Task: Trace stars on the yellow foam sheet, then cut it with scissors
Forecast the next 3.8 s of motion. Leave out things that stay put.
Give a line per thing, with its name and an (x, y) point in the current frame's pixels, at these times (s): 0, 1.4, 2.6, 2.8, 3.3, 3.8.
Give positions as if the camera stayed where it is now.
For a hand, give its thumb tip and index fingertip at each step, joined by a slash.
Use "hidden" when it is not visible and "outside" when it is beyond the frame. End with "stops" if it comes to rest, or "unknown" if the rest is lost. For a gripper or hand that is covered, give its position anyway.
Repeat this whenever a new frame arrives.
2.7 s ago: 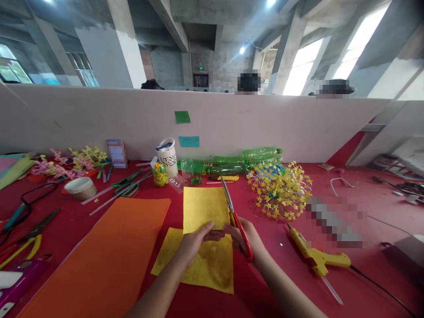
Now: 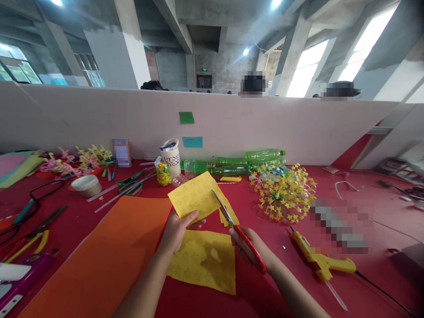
small yellow foam sheet: (197, 197) (202, 202) (199, 204) (198, 205) (206, 208) (208, 210)
left hand: (199, 211)/(199, 205) (203, 213)/(204, 210) (197, 212)/(197, 208) (197, 211)/(198, 208) (204, 214)/(206, 211) (207, 215)/(209, 216)

